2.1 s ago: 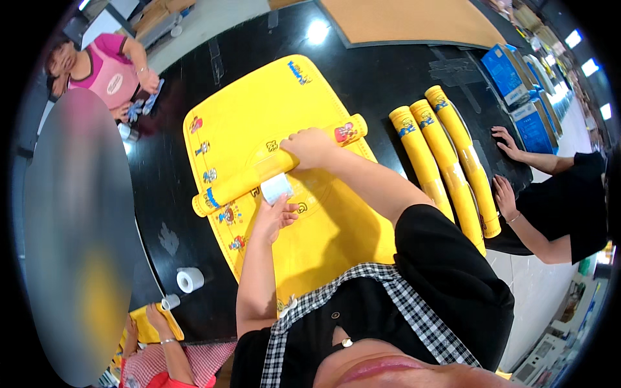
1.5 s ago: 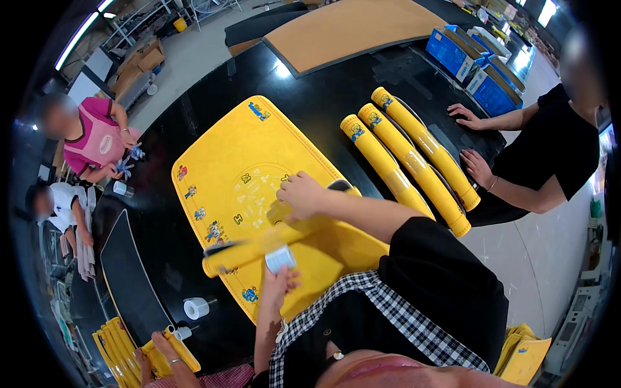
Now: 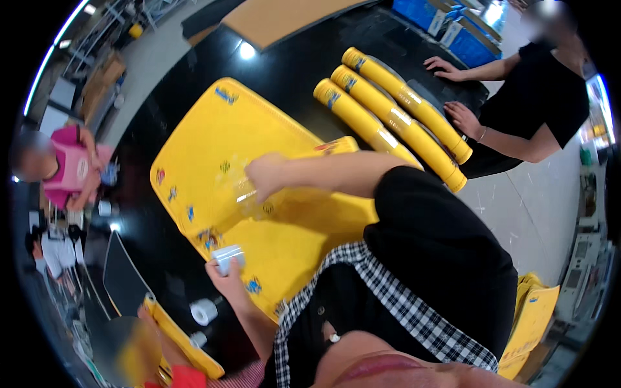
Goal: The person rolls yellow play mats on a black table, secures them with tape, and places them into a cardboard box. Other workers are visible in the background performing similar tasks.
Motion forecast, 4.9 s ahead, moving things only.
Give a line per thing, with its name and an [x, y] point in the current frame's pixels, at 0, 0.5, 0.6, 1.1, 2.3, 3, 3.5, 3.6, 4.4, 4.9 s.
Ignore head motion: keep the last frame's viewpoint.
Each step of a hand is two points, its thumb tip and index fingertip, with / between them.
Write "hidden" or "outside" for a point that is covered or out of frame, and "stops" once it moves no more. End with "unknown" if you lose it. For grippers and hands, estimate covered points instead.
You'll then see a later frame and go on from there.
rolled yellow play mat: [267, 189] [383, 100] [387, 102] [382, 107] stops
yellow play mat with gray backing: [238, 175] [238, 175] [238, 175] [262, 198] [259, 219] [250, 212] [267, 229] [269, 229] [268, 207] [261, 188]
roll of clear tape: [229, 259] [224, 298] stops
left hand: [233, 262]/[220, 260] [240, 297]/[223, 301] [255, 298]/[243, 299] [242, 280]/[242, 284] [253, 313]/[254, 301] [265, 302]/[259, 301] [308, 288]/[295, 282] [310, 283]/[299, 278] [301, 253]/[294, 249] [310, 258]/[305, 253]
right hand: [261, 205]/[251, 176] [385, 120]/[394, 95] [377, 129]/[385, 103] [332, 172]/[332, 167] [328, 194]/[337, 167] [327, 189]/[323, 173] [332, 261]/[319, 253] [331, 259]/[322, 253] [325, 230]/[322, 228] [322, 245]/[319, 241]

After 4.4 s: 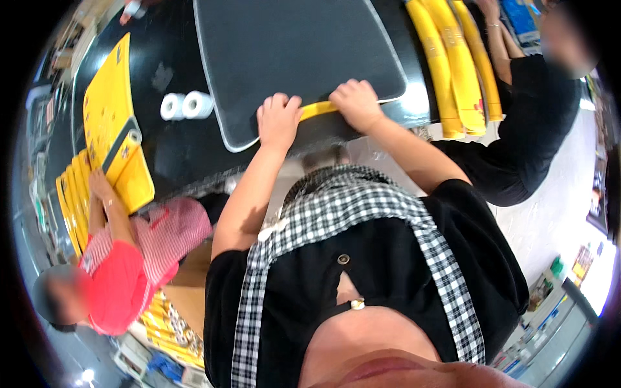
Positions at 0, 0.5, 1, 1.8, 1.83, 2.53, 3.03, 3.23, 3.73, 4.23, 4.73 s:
yellow play mat with gray backing: [296, 53] [302, 33] [300, 34] [298, 32] [299, 33] [298, 33] [297, 32] [297, 31] [296, 32] [293, 31] [290, 25]
left hand: [300, 111]/[297, 104] [306, 123]/[305, 114] [308, 130]/[308, 121] [312, 129]/[312, 120] [312, 129]/[312, 120] [311, 125]/[310, 116] [310, 124]/[308, 114] [309, 124]/[307, 115] [306, 124]/[304, 114] [298, 121]/[296, 115] [274, 113]/[264, 117]
right hand: [337, 104]/[336, 101] [327, 116]/[326, 110] [327, 122]/[323, 118] [330, 121]/[326, 115] [330, 122]/[326, 115] [328, 118]/[325, 111] [327, 117]/[323, 111] [326, 116]/[322, 110] [323, 116]/[320, 109] [315, 116]/[315, 110] [306, 104]/[317, 96]

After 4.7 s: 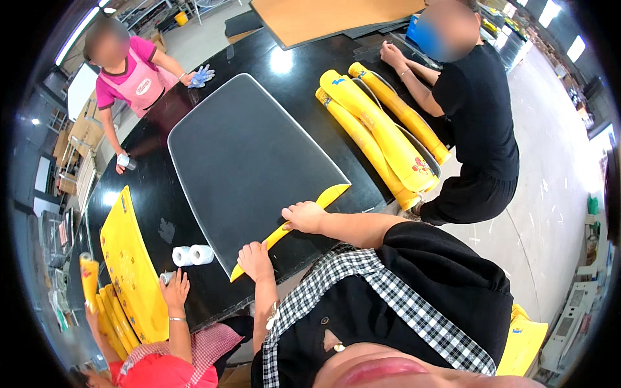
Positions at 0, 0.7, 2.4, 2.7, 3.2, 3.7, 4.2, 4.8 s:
yellow play mat with gray backing: [252, 167] [251, 168] [242, 163] [257, 184] [261, 182] [254, 181] [248, 179] [242, 163]
left hand: [264, 242]/[258, 248] [259, 246]/[253, 256] [254, 252]/[246, 254] [248, 243]/[241, 250] [241, 244]/[236, 243] [246, 223]/[240, 222] [242, 197]/[237, 197] [256, 182]/[239, 170]
right hand: [285, 228]/[292, 219] [309, 209]/[319, 201] [315, 201]/[324, 191] [305, 187]/[317, 181] [302, 191]/[310, 181] [290, 174]/[299, 169] [272, 167]/[281, 162] [258, 149]/[266, 143]

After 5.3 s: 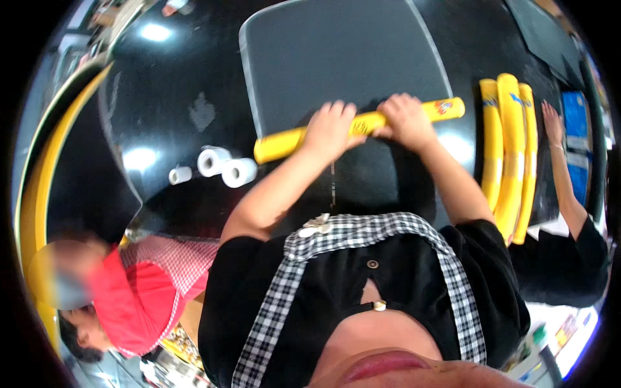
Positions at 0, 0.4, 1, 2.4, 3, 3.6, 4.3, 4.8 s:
yellow play mat with gray backing: [354, 97] [351, 139] [333, 124] [344, 119] [346, 164] [336, 182] [357, 174] [359, 142]
left hand: [361, 140]/[349, 114] [348, 191]/[339, 173] [315, 160]/[305, 145] [342, 159]/[330, 131] [343, 190]/[330, 171] [285, 199]/[248, 194] [274, 180]/[267, 177] [348, 158]/[336, 130]
right hand: [374, 134]/[384, 113] [362, 173]/[374, 154] [357, 140]/[368, 127] [366, 113]/[374, 106] [366, 187]/[364, 162] [306, 177]/[287, 155] [375, 192]/[376, 175] [371, 157]/[376, 127]

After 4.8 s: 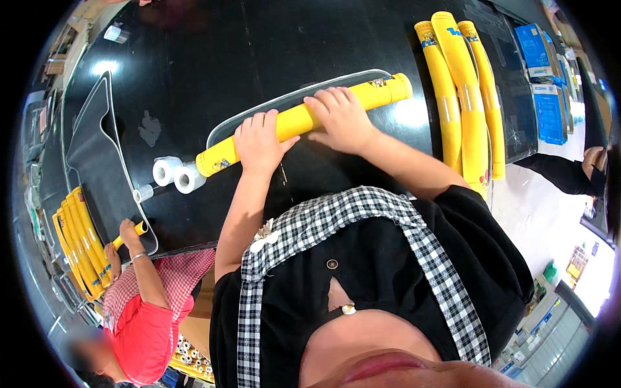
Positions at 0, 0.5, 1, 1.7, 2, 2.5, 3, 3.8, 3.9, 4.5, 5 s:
yellow play mat with gray backing: [299, 118] [312, 142] [284, 128] [300, 150] [309, 147] [297, 152] [305, 150] [291, 124] [289, 106] [292, 122] [296, 91]
roll of clear tape: [189, 178] [189, 178] [189, 178] [255, 147] [288, 137] [304, 175] [299, 186] [292, 156] [290, 136] [290, 153] [295, 121]
left hand: [294, 138]/[275, 113] [300, 172]/[282, 155] [204, 165]/[187, 158] [261, 159]/[254, 146] [302, 145]/[291, 133] [312, 193]/[306, 174] [294, 154]/[283, 149] [305, 162]/[294, 150] [305, 144]/[292, 132] [305, 159]/[295, 143] [308, 128]/[300, 116]
right hand: [314, 131]/[309, 99] [332, 171]/[321, 152] [311, 133]/[308, 104] [308, 162]/[309, 125] [308, 131]/[295, 102] [304, 130]/[304, 126] [302, 132]/[306, 124] [306, 135]/[307, 92] [302, 95]/[305, 60] [296, 134]/[301, 99] [296, 104]/[299, 76]

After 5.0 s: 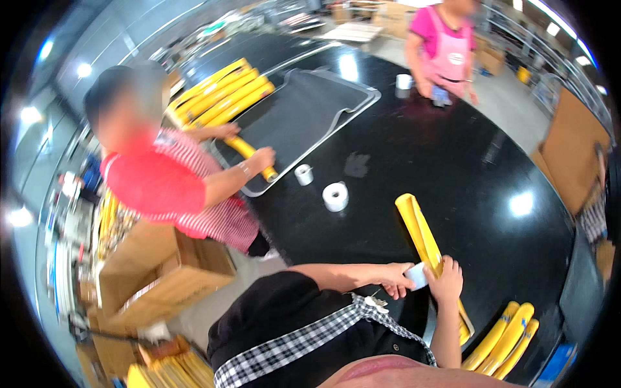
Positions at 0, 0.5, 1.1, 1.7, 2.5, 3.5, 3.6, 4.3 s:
yellow play mat with gray backing: [434, 264] [446, 258] [434, 271] [432, 277] [452, 263] stops
roll of clear tape: [417, 276] [431, 274] [418, 288] [417, 295] [441, 281] [381, 237] [381, 237] [391, 235]
left hand: [414, 287]/[415, 276] [427, 286]/[428, 277] [415, 300]/[418, 290] [411, 308]/[418, 294] [444, 287]/[444, 279] [384, 253]/[383, 238] [384, 252]/[383, 237] [394, 299]/[402, 289]
right hand: [425, 270]/[443, 259] [441, 264]/[454, 258] [430, 279]/[444, 271] [425, 285]/[440, 271] [452, 265]/[460, 257] [445, 270]/[462, 256] stops

